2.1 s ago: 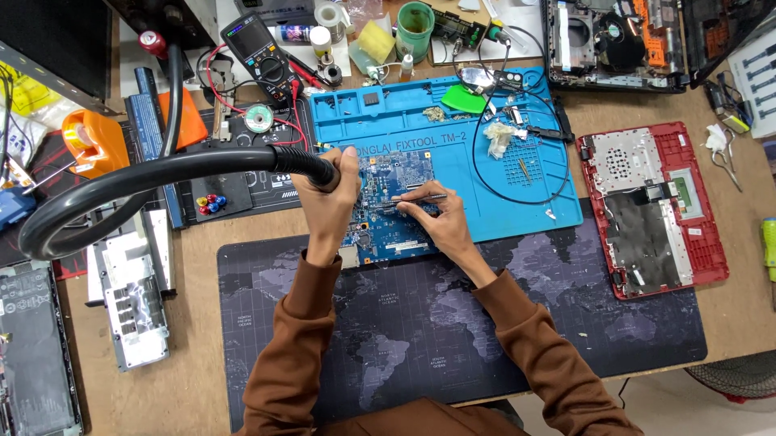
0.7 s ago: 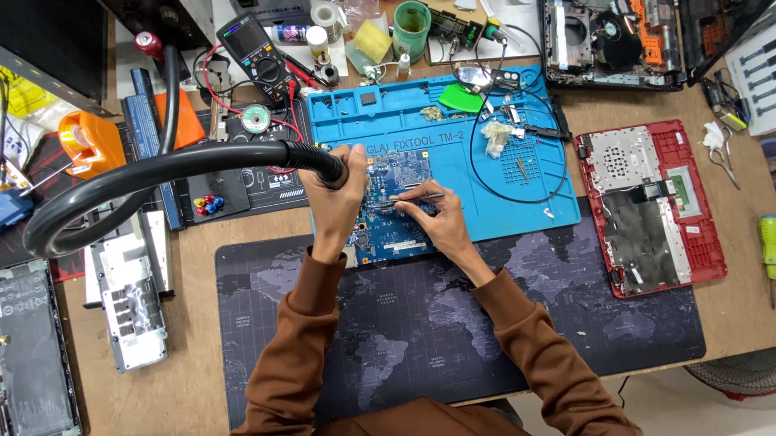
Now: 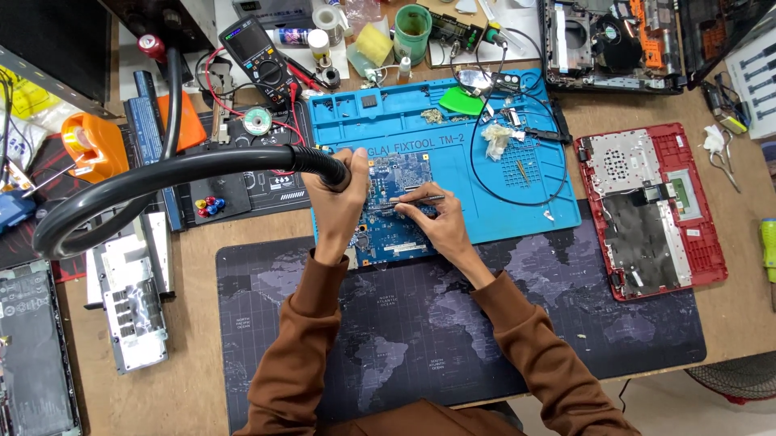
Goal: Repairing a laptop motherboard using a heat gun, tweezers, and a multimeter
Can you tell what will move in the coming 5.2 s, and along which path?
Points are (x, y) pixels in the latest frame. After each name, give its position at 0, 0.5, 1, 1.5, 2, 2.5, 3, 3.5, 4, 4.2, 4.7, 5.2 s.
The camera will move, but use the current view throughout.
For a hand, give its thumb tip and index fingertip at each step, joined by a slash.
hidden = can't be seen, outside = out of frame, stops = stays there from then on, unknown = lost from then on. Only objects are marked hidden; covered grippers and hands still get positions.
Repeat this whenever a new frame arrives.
black hot air gun with hose: (337, 177) (339, 180) (328, 179) (335, 176) (332, 176) (331, 174) (292, 184) (267, 177) (267, 177) (268, 182) (279, 190) (297, 184)
metal tweezers: (412, 202) (414, 203) (412, 202) (412, 202) (413, 202) (416, 200) (427, 172) (393, 113) (392, 114) (396, 112) (449, 185) (449, 190)
left hand: (363, 150)/(360, 193) (366, 151)/(362, 194) (357, 153)/(352, 197) (363, 149)/(358, 192) (356, 145)/(353, 191) (357, 142)/(357, 189) (300, 142)/(313, 185) (266, 137)/(278, 186) (264, 136)/(277, 185) (263, 142)/(277, 189) (265, 150)/(283, 185) (265, 186)/(301, 157)
right hand: (395, 205)/(398, 200) (394, 206)/(398, 200) (395, 206)/(398, 200) (394, 206)/(397, 200) (393, 205)/(396, 199) (395, 204)/(398, 199) (408, 178)/(411, 172) (383, 112)/(388, 107) (383, 114)/(387, 108) (387, 112)/(392, 105) (444, 192)/(450, 166) (326, 265)/(313, 247)

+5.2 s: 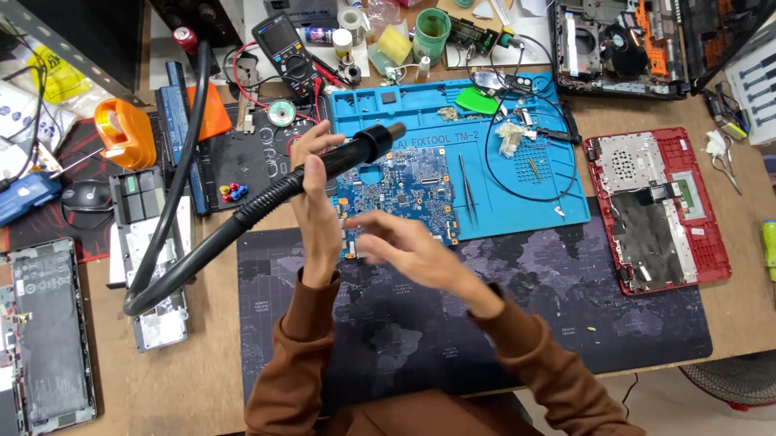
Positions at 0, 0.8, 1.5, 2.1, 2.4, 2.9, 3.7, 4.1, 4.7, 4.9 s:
black hot air gun with hose: (337, 160) (173, 167) outside (78, 83) (66, 34) outside outside (131, 12) stops
left hand: (311, 157)/(339, 137) (217, 220)/(175, 167) (55, 175)/outside (118, 124)/(107, 132) (114, 80)/(119, 95) (122, 5)/(139, 35) (160, 94)/(124, 44) (238, 142)/(218, 109) (415, 180)/(432, 163) (428, 182)/(445, 167)
right hand: (357, 241)/(342, 227) (214, 187)/(210, 175) (170, 312)/(163, 305) (276, 274)/(279, 256) (264, 265)/(274, 248) (248, 227)/(233, 210) (262, 220)/(237, 221) (283, 233)/(268, 225) (511, 149)/(515, 127) (510, 146)/(520, 122)

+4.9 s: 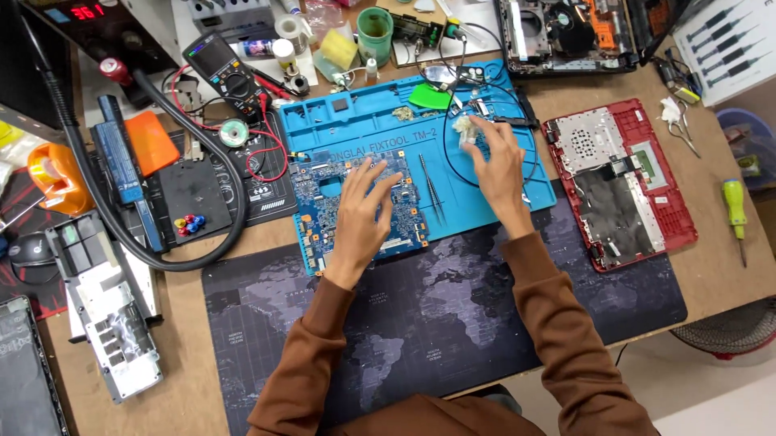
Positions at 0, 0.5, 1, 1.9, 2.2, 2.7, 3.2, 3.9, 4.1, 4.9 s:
crumpled white tissue wad: (466, 130) (456, 155) (400, 175) (342, 217) (338, 209) (339, 189) (383, 181) (369, 179) (357, 182) (351, 190)
left hand: (388, 192)/(402, 174) (428, 188)/(432, 164) (404, 179)/(405, 170) (281, 190)/(288, 178) (284, 190)/(289, 180) stops
right hand: (467, 143)/(474, 118) (466, 149)/(465, 147) (399, 187)/(397, 166) (349, 216)/(350, 221) (341, 199)/(339, 205) (346, 178)/(338, 181) (385, 182)/(373, 169) (369, 177)/(367, 176) (355, 180)/(356, 178) (353, 188)/(354, 188)

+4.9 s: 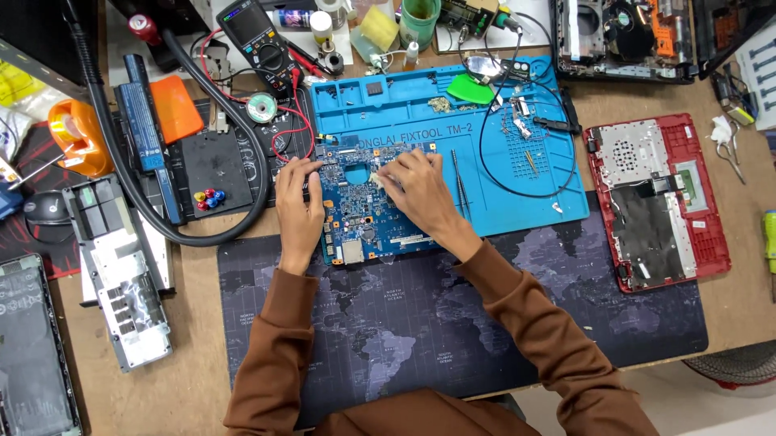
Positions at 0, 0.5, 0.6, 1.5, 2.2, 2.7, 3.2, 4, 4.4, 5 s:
crumpled white tissue wad: (378, 179) (373, 184) (376, 185) (366, 189) (375, 202) (367, 187) (370, 193) (474, 164) stops
left hand: (312, 174)/(321, 165) (311, 175)/(322, 165) (310, 175)/(321, 167) (312, 180)/(322, 166) (312, 179)/(323, 165) (314, 179)/(324, 165) (314, 181)/(322, 165) (296, 174)/(309, 163) (277, 145)/(286, 135) (275, 143)/(286, 135)
right hand: (382, 178)/(383, 178) (380, 188)/(380, 189) (382, 190)/(384, 192) (370, 186)/(372, 185) (373, 205)/(373, 205) (371, 189)/(372, 190) (371, 192)/(371, 194) (385, 136)/(383, 127) (314, 72)/(314, 67) (312, 71)/(317, 63)

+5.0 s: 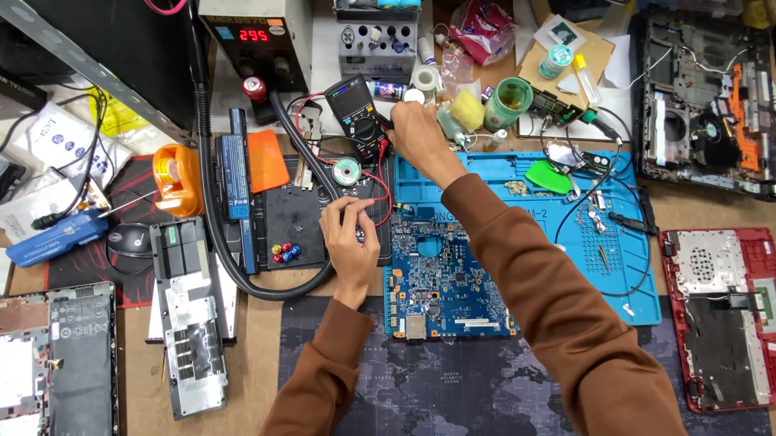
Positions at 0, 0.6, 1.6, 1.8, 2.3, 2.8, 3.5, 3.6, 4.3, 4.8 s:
red multimeter probe: (388, 131) (378, 104) (399, 276) (395, 276) (412, 285) (416, 283) stops
black multimeter probe: (386, 122) (376, 96) (512, 321) (491, 313) (471, 304) (472, 306) stops
left hand: (360, 211)/(372, 206) (359, 213)/(372, 207) (402, 278)/(398, 271) (401, 276)/(397, 270) (423, 284)/(419, 281) (426, 284)/(422, 281) stops
right hand: (392, 136)/(399, 130) (381, 117)/(384, 111) (493, 302)/(489, 295) (483, 310)/(478, 302) (465, 306)/(463, 300) stops

